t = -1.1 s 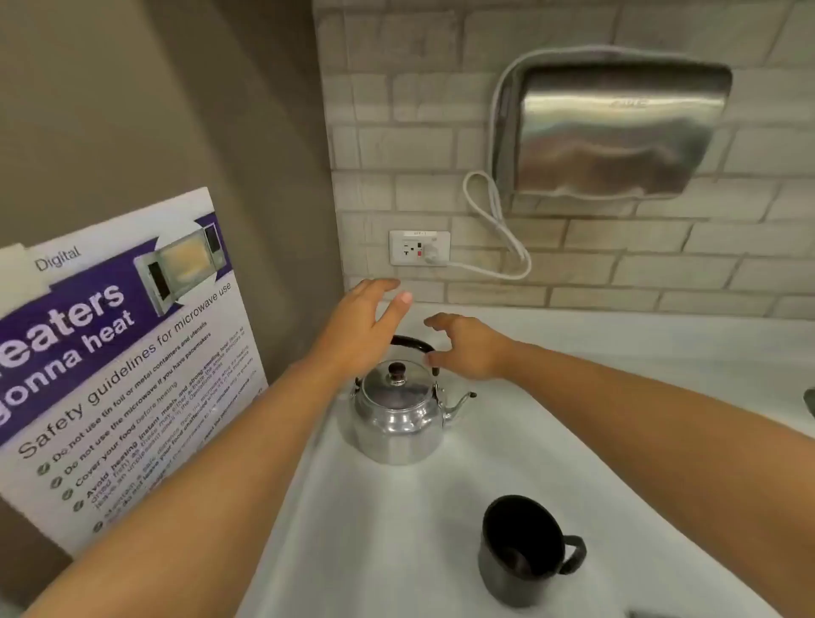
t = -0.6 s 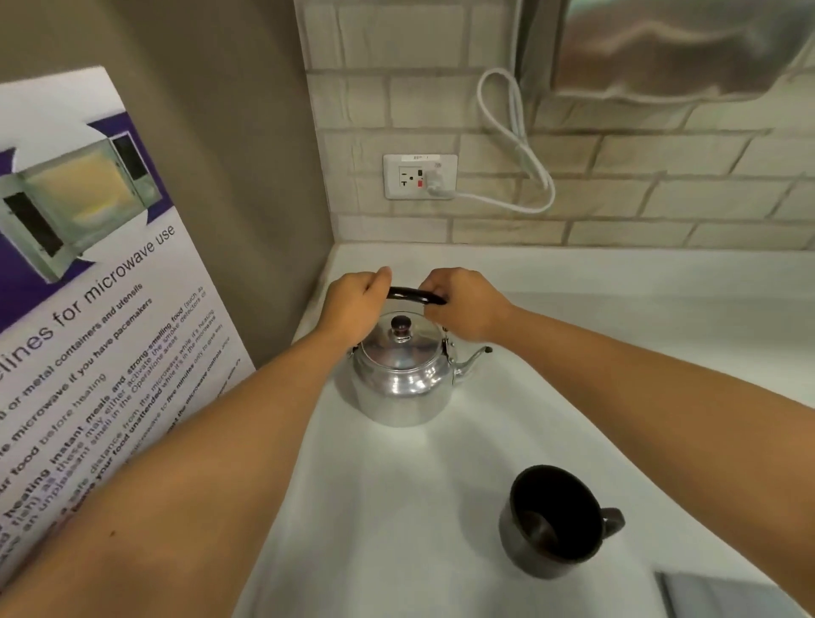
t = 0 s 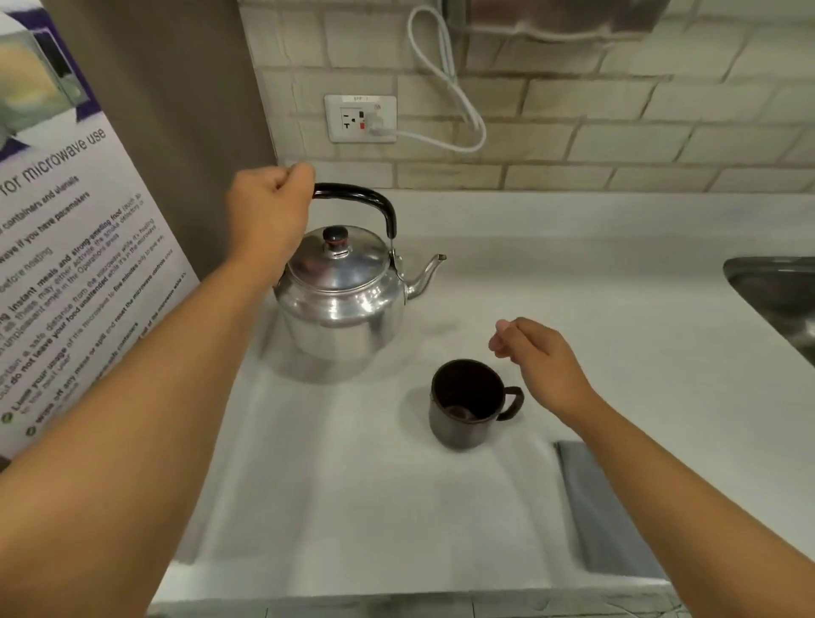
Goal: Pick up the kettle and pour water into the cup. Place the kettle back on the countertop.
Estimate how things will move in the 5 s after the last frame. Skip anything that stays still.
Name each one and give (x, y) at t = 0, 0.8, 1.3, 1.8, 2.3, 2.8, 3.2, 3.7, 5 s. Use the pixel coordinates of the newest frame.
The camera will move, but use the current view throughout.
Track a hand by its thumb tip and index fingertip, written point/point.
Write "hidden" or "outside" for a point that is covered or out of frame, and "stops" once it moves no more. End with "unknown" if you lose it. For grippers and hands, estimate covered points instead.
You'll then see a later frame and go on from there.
silver kettle with black handle: (340, 296) (329, 403) (342, 394) (339, 383) (334, 371) (334, 368) (332, 371) (328, 375) (336, 288)
left hand: (304, 174)/(291, 209) (349, 250)/(317, 287) (393, 238)/(364, 279) (395, 227)/(367, 259) (401, 213)/(369, 244) (406, 212)/(373, 244) (384, 225)/(352, 256) (312, 221)/(286, 252) (309, 205)/(292, 221)
right hand: (502, 322)/(492, 350) (508, 362)/(504, 399) (512, 367)/(514, 404) (513, 367)/(518, 407) (513, 367)/(520, 404) (513, 367)/(520, 405) (511, 367)/(514, 404) (507, 335)/(510, 364) (354, 222)/(355, 221)

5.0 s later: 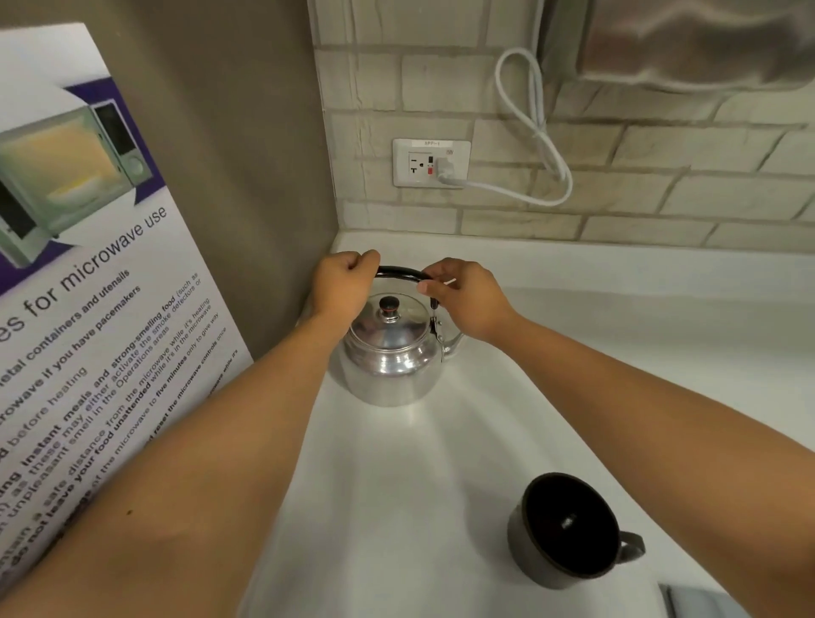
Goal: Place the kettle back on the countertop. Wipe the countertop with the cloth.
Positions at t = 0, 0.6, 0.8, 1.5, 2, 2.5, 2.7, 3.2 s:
gray cloth: (703, 604) (703, 604) (703, 604) (653, 512) (427, 480) outside outside (681, 591)
left hand: (371, 260)/(352, 280) (428, 364)/(415, 334) (460, 533)/(437, 471) (454, 558)/(433, 495) (372, 533)/(374, 487) (395, 544)/(377, 487) (408, 554)/(396, 493) (410, 555)/(397, 494)
right hand: (421, 285)/(421, 281) (627, 393)/(600, 376) outside/(719, 570) (629, 552)/(621, 493) (382, 521)/(386, 464) outside outside/(619, 604) outside/(660, 567)

